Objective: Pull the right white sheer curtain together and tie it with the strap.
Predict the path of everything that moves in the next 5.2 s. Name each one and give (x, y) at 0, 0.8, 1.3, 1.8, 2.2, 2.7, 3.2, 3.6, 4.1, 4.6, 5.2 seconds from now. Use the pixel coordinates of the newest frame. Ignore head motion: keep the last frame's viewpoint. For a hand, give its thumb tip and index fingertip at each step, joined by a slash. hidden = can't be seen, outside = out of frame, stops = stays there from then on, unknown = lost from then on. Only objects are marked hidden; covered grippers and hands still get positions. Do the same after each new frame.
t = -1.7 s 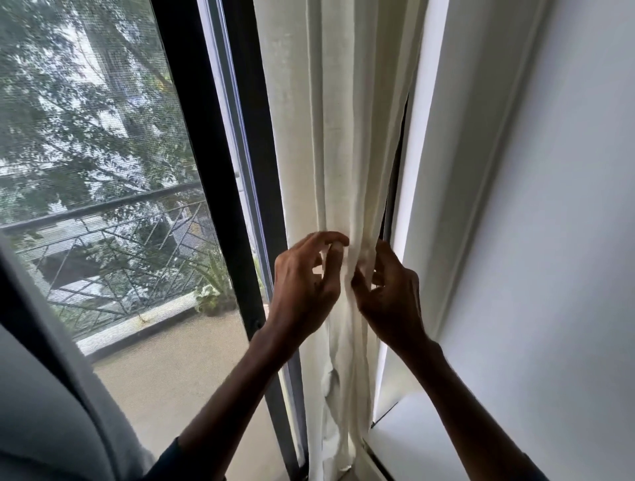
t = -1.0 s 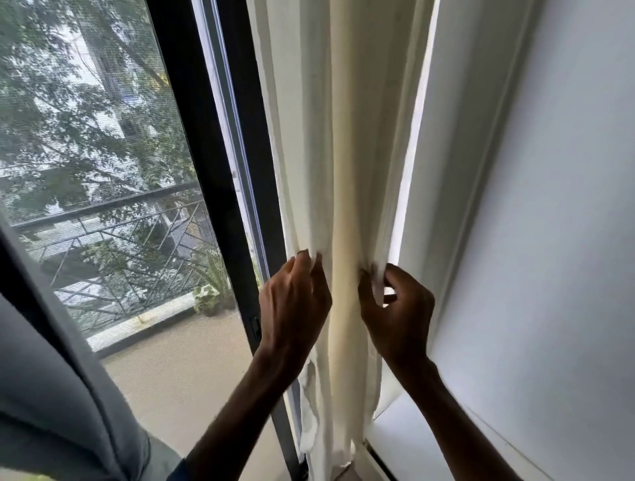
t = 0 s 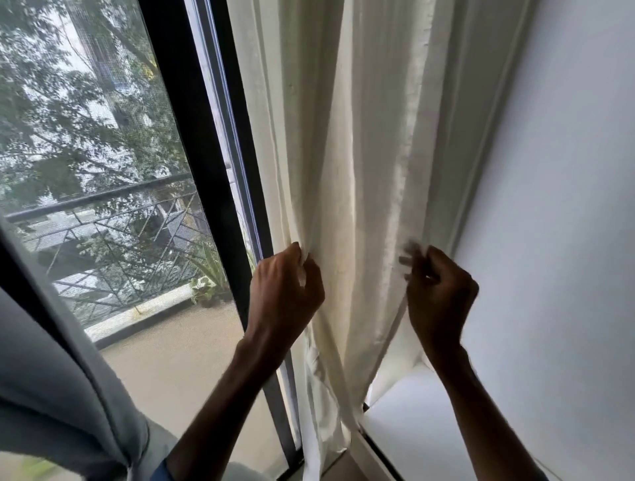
white sheer curtain: (345, 198) (264, 238) (333, 249) (336, 253) (341, 255) (343, 250) (355, 256) (353, 255) (353, 253) (308, 249) (302, 253)
white fabric tie strap: hidden hidden (363, 421) (350, 373) (357, 355) (357, 343) (352, 356) (344, 351) (325, 364) (306, 383) (279, 409)
left hand: (309, 257)/(299, 280) (248, 295)/(242, 309) (363, 303)/(357, 272) (369, 377)/(356, 340) (366, 373)/(362, 337) (348, 350)/(359, 334) (352, 363)/(359, 346) (340, 353)/(342, 363) (320, 382)/(326, 359) (314, 319)/(311, 327) (284, 311)/(266, 339)
right hand: (421, 254)/(410, 247) (245, 355)/(256, 297) (342, 318)/(338, 327) (353, 324)/(357, 347) (360, 328)/(361, 343) (364, 317)/(366, 334) (376, 312)/(385, 339) (376, 314)/(386, 341) (375, 321)/(384, 345) (336, 341)/(336, 319) (339, 315)/(346, 316)

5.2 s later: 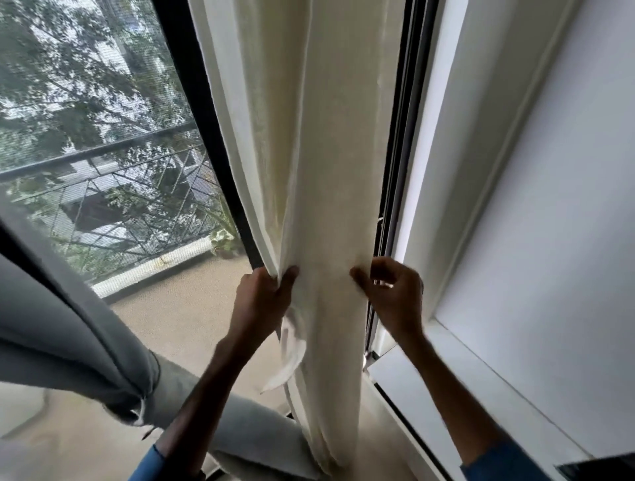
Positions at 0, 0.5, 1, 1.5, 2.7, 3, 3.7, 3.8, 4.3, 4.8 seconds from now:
white sheer curtain: (316, 203) (311, 204) (302, 211) (313, 210) (326, 221) (336, 221) (350, 221) (350, 222) (348, 221) (346, 218)
white fabric tie strap: (290, 359) hidden hidden hidden hidden hidden (340, 313) (346, 326) (342, 374) (349, 357)
left hand: (295, 265)/(277, 292) (327, 270)/(311, 310) (318, 282)/(315, 270) (298, 274)/(293, 277) (355, 265)/(321, 270) (340, 279)/(341, 307) (345, 311)/(328, 297) (352, 311)/(333, 301) (341, 306)/(342, 297) (347, 279)/(331, 271)
right hand: (354, 271)/(361, 272) (326, 306)/(324, 287) (340, 279)/(347, 243) (355, 283)/(354, 276) (332, 310)/(328, 310) (334, 285)/(341, 299) (346, 273)/(355, 290) (348, 273)/(356, 291) (345, 274)/(351, 289) (339, 282)/(342, 290)

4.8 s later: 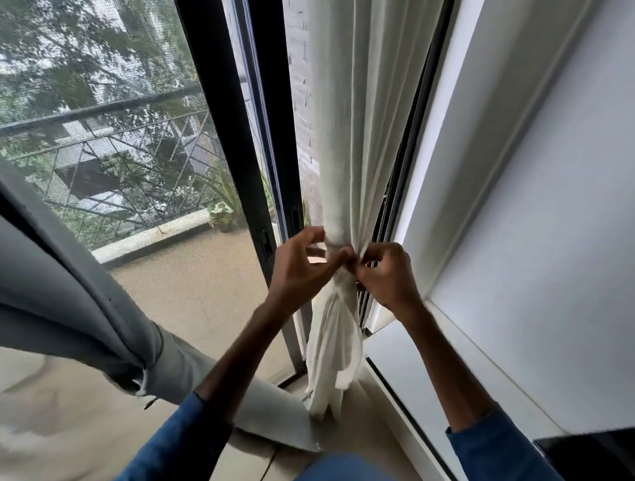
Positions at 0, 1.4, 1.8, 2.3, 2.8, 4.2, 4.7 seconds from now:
white sheer curtain: (352, 188) (338, 186) (353, 184) (332, 183) (319, 189) (321, 194) (308, 190)
white fabric tie strap: (347, 327) (383, 275) (361, 257) (340, 275) (320, 321) (348, 292) (352, 287)
left hand: (350, 251)/(334, 242) (335, 241)/(330, 247) (357, 262)/(341, 259) (346, 254)/(339, 247) (329, 244)/(314, 258) (346, 267)/(330, 276) (309, 256)/(321, 253)
right hand: (341, 254)/(344, 262) (382, 274)/(383, 282) (354, 253)/(357, 251) (333, 258)/(326, 269) (333, 296)/(338, 294) (364, 285)/(361, 289) (369, 294)/(370, 298)

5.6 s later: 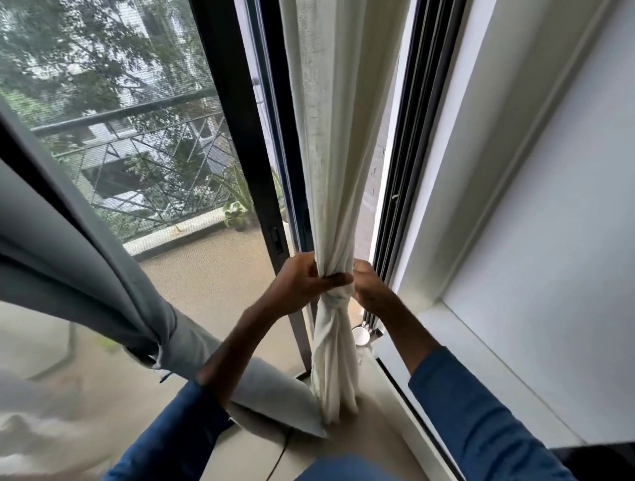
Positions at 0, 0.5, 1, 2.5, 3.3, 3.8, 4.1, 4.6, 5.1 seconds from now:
white sheer curtain: (334, 198) (342, 201) (343, 197) (343, 204) (331, 201) (327, 203) (328, 200) (318, 199) (310, 193)
white fabric tie strap: (337, 296) (342, 301) (339, 302) (309, 287) (313, 284) (318, 280) (319, 280) (318, 275) (316, 273)
left hand: (349, 278)/(340, 265) (352, 284)/(321, 295) (355, 283)/(315, 305) (299, 280)/(297, 295) (311, 289)/(317, 289) (321, 283)/(312, 275) (319, 300)/(322, 279) (316, 290)/(322, 287) (316, 276)/(319, 272)
right hand: (331, 276)/(326, 267) (320, 280)/(326, 271) (326, 279)/(319, 281) (338, 300)/(330, 288) (328, 281)/(332, 274) (322, 280)/(330, 276) (323, 274)/(330, 271) (316, 271)/(324, 266) (321, 271)/(313, 269)

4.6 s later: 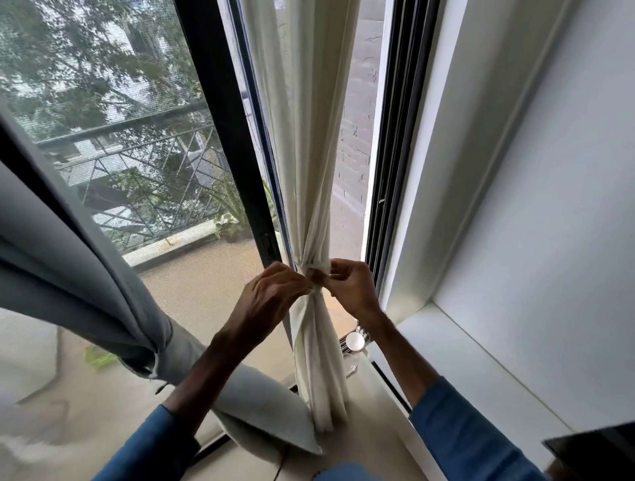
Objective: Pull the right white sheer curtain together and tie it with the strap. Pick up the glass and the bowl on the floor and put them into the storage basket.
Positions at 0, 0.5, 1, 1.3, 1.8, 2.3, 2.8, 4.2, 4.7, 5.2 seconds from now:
white sheer curtain: (307, 203) (299, 198) (301, 195) (303, 192) (306, 188) (318, 194) (324, 199) (263, 218) (260, 362) (256, 348)
white fabric tie strap: (310, 278) (308, 277) (309, 273) (310, 272) (309, 264) (322, 266) (325, 269) (289, 276) hidden hidden
left hand: (308, 289)/(313, 288) (307, 277)/(310, 273) (304, 279)/(311, 273) (303, 278)/(314, 268) (314, 262)/(294, 244) (324, 257)/(317, 261) (329, 257)/(329, 268) (338, 342)/(332, 338) (311, 380)/(309, 383) (325, 374)/(320, 372)
right hand: (307, 273)/(314, 268) (312, 273)/(305, 271) (312, 267)/(312, 267) (311, 266)/(310, 262) (318, 269)/(312, 261) (332, 268)/(332, 254) (329, 267)/(341, 260) (387, 348)/(384, 344) (372, 373)/(368, 369) (340, 371)/(338, 374)

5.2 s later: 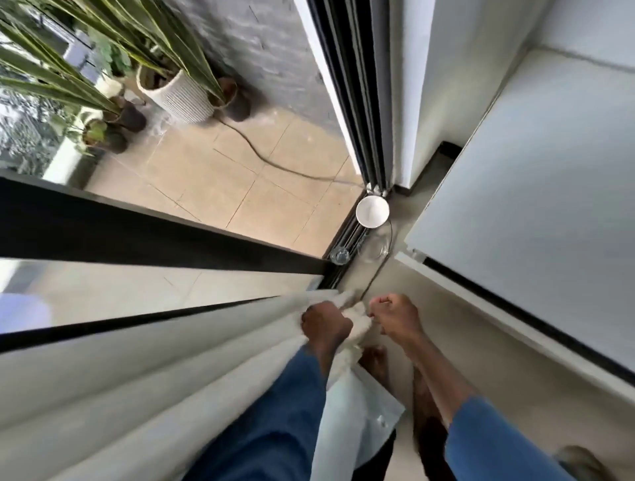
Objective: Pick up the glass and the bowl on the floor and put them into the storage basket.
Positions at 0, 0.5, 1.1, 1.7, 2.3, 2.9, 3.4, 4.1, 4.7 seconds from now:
white sheer curtain: (159, 382) (226, 331) (231, 319) (395, 415) (395, 415) (395, 415) (395, 415) (125, 347) (113, 392)
clear glass bowl: (374, 247) (374, 247) (368, 279) outside hidden outside hidden hidden hidden
left hand: (343, 321)/(333, 317) (360, 296)/(362, 303) (346, 301)/(354, 302) (561, 467)/outside outside outside outside (367, 349)/(358, 318) (327, 326)/(321, 332)
right hand: (369, 304)/(368, 308) (375, 255)/(368, 268) (371, 284)/(363, 305) outside unknown

